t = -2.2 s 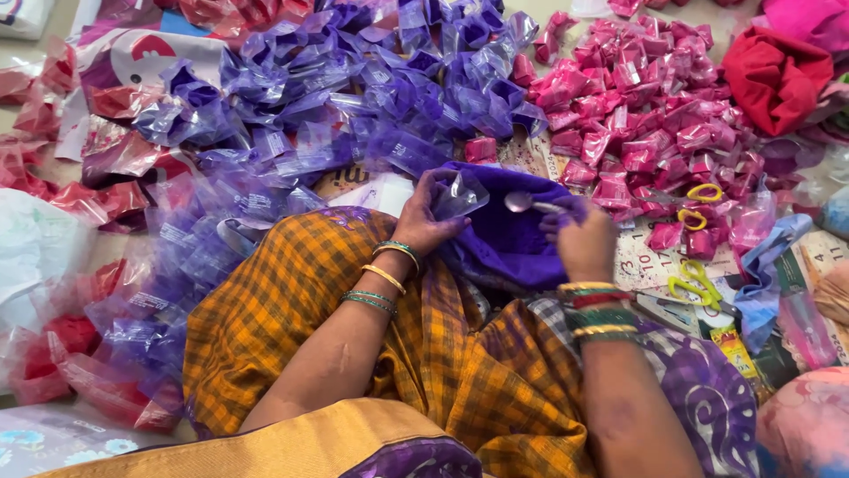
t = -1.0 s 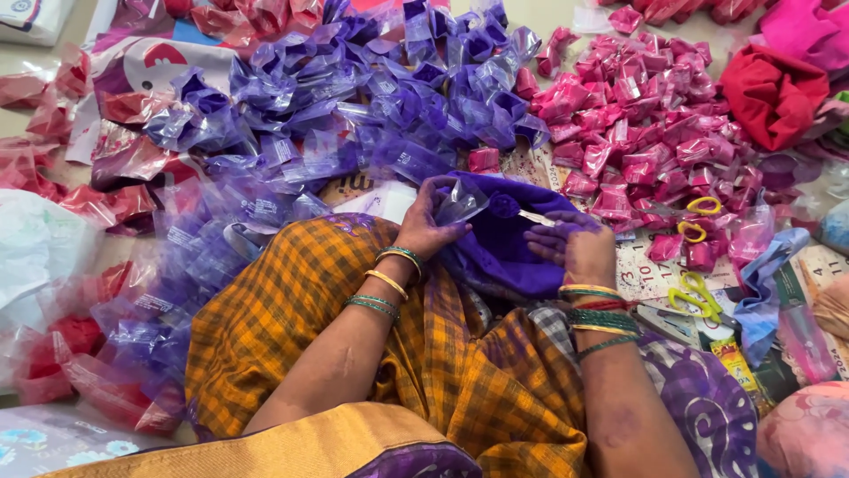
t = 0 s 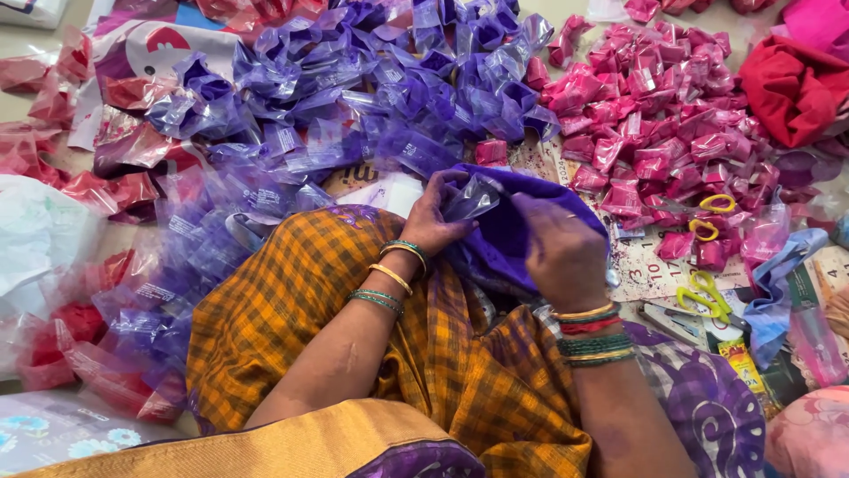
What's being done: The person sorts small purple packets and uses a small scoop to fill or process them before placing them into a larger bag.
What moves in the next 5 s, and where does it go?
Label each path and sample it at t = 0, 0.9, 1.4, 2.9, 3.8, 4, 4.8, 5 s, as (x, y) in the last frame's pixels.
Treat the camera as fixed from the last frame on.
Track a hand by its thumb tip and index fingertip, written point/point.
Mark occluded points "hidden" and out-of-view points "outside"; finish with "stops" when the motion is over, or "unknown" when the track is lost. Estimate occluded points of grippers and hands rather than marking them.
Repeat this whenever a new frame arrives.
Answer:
small metal spoon: (507, 194) (507, 225) (535, 209) (503, 225) (540, 201) (531, 195) (546, 222) (541, 226)
right hand: (530, 229)/(513, 195) (517, 224)/(509, 218) (566, 222)/(556, 211) (512, 226)/(504, 217) (578, 217)/(567, 206) (569, 211)/(556, 198) (564, 220)/(558, 204) (553, 239)/(558, 223)

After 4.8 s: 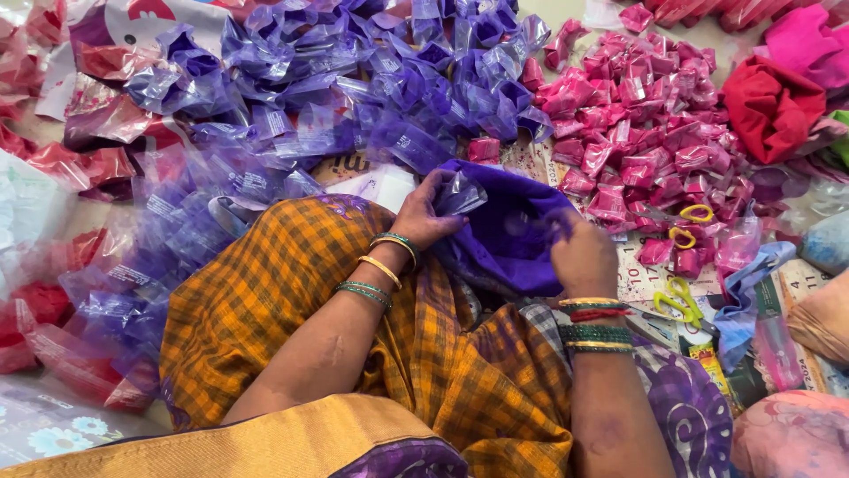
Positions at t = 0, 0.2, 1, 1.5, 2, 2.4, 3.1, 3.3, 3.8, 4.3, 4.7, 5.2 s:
small metal spoon: (541, 224) (538, 228) (524, 243) (524, 243) (524, 243) (540, 248) (538, 227) (528, 236) (516, 241) (564, 211) (587, 194) (589, 204)
small clear plastic packet: (458, 195) (466, 202) (482, 217) (478, 189) (455, 175) (462, 171) (454, 159) (459, 164) (459, 166) (471, 177) (473, 189) (470, 176)
left hand: (465, 222)/(458, 178) (471, 230)/(469, 184) (476, 255)/(490, 202) (473, 221)/(489, 197) (446, 184)/(473, 179) (472, 207)/(472, 177) (458, 191)/(447, 166) (462, 197)/(451, 169) (462, 199)/(453, 174) (465, 212)/(461, 179) stops
right hand: (558, 223)/(553, 207) (546, 241)/(551, 225) (513, 238)/(496, 217) (536, 206)/(539, 175) (560, 234)/(555, 216) (563, 227)/(557, 220) (545, 226)/(545, 218) (540, 233)/(532, 226) (533, 239)/(522, 234) (592, 223)/(585, 212) (599, 206)/(592, 197) (564, 206)/(557, 177)

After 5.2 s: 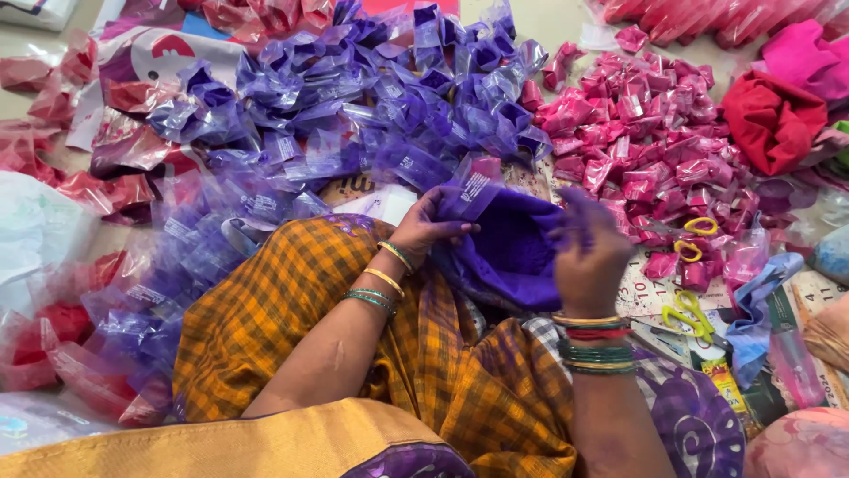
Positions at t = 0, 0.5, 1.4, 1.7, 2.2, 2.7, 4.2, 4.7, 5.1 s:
small metal spoon: (557, 202) (515, 233) (519, 224) (551, 205) (539, 195) (569, 176) (521, 262) stops
small clear plastic packet: (471, 191) (444, 167) (454, 174) (460, 192) (467, 200) (461, 185) (514, 172) (550, 8) (501, 20)
left hand: (465, 226)/(462, 193) (445, 192)/(443, 178) (442, 189)/(446, 181) (462, 215)/(457, 184) (465, 225)/(460, 189) (457, 215)/(463, 186) (487, 231)/(494, 203) (413, 189)/(417, 182) (384, 173)/(370, 166)
right hand: (560, 216)/(551, 189) (525, 234)/(515, 228) (548, 237)/(539, 227) (586, 224)/(575, 211) (556, 205)/(547, 190) (590, 200)/(587, 181) (552, 184)/(551, 167) (570, 16)/(574, 11) (506, 113)/(500, 100)

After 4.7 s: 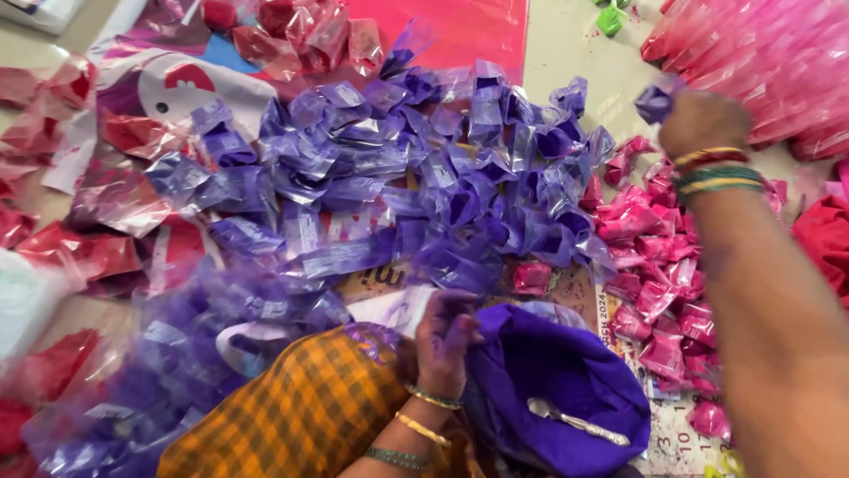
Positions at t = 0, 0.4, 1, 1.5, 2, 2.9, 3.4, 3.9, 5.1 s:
small clear plastic packet: (658, 101) (607, 112) (607, 112) hidden hidden hidden hidden hidden hidden
small clear plastic packet: hidden hidden hidden hidden (443, 284) (529, 371) (560, 359) (543, 447) (558, 427)
left hand: (476, 320)/(477, 301) (442, 292)/(423, 272) (422, 297)/(407, 274) (419, 293)/(414, 291) (436, 296)/(429, 292) (512, 378)/(512, 354) (511, 370)/(510, 358) (533, 424)/(529, 414) (545, 454)/(572, 394)
right hand: (680, 115)/(682, 108) (586, 217)/(581, 198) (620, 427)/(624, 406) (632, 427)/(636, 408) (613, 409)/(617, 394) (531, 386)/(531, 374) (599, 369)/(598, 352) (563, 466)/(551, 451) outside/(551, 447)

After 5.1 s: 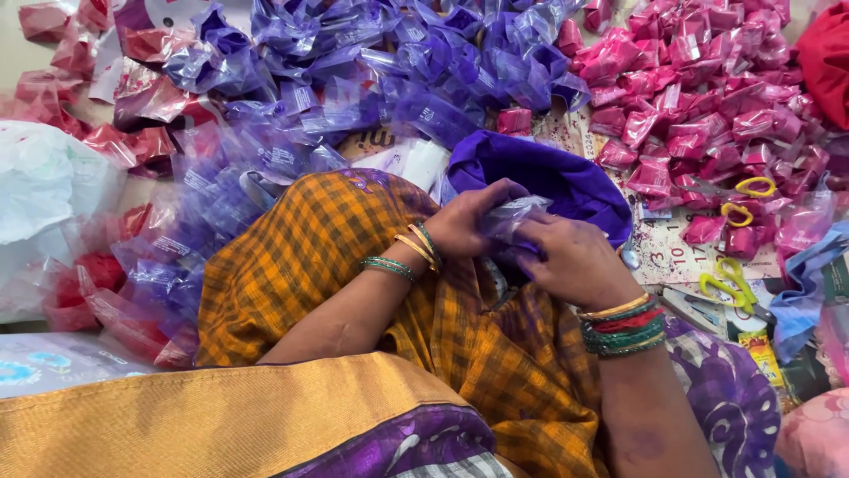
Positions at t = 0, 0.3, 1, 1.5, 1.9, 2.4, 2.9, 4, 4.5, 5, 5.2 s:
small metal spoon: hidden hidden (580, 252) (598, 228) (609, 232) (604, 219) (621, 197) (588, 220) (583, 208) (614, 195) (603, 193)
small clear plastic packet: (515, 219) (523, 219) (501, 172) (514, 178) stops
left hand: (511, 248)/(526, 195) (505, 239)/(523, 196) (510, 209)/(499, 152) (514, 212)/(508, 163) (518, 218)/(519, 175) (516, 216)/(518, 172) (513, 218)/(514, 172) stops
right hand: (516, 259)/(509, 232) (544, 254)/(545, 229) (615, 254)/(614, 238) (614, 233)/(610, 226) (623, 224)/(615, 228) (626, 224)/(616, 218) (652, 209)/(642, 202) (601, 221)/(594, 215) (604, 214)/(597, 209) (646, 206)/(636, 199) (637, 203)/(628, 195)

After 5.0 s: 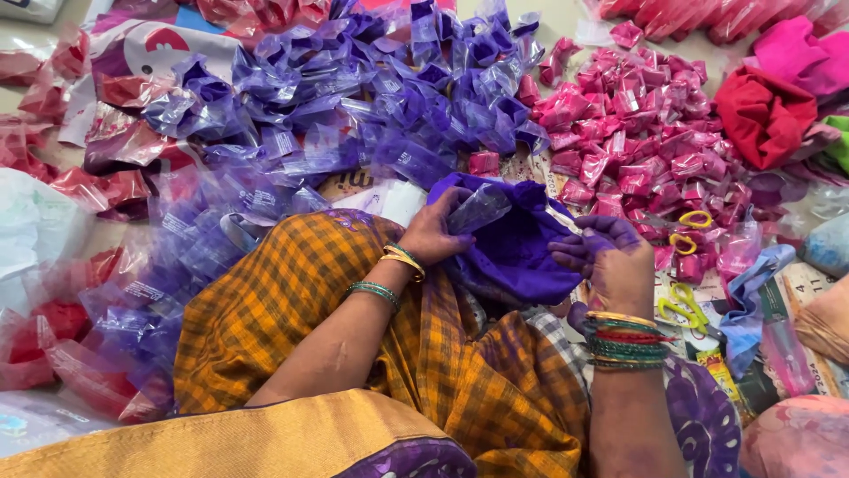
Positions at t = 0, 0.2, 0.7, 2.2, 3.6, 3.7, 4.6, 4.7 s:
small metal spoon: (560, 218) (550, 216) (567, 202) (544, 218) (499, 267) stops
small clear plastic packet: (479, 210) (477, 210) (476, 210) (470, 208) (456, 223) (457, 222) (476, 212) (473, 208)
left hand: (473, 241)/(470, 195) (473, 241)/(471, 196) (471, 243)/(468, 193) (468, 239)/(462, 193) (422, 207)/(488, 223) (439, 206)/(491, 217) (465, 249)/(475, 209) (463, 247)/(474, 212)
right hand: (589, 228)/(580, 222) (580, 225)/(572, 218) (578, 222)/(574, 207) (571, 236)/(563, 224) (491, 236)/(484, 205) (490, 234)/(483, 212) (490, 230)/(484, 214) (491, 224)/(487, 208)

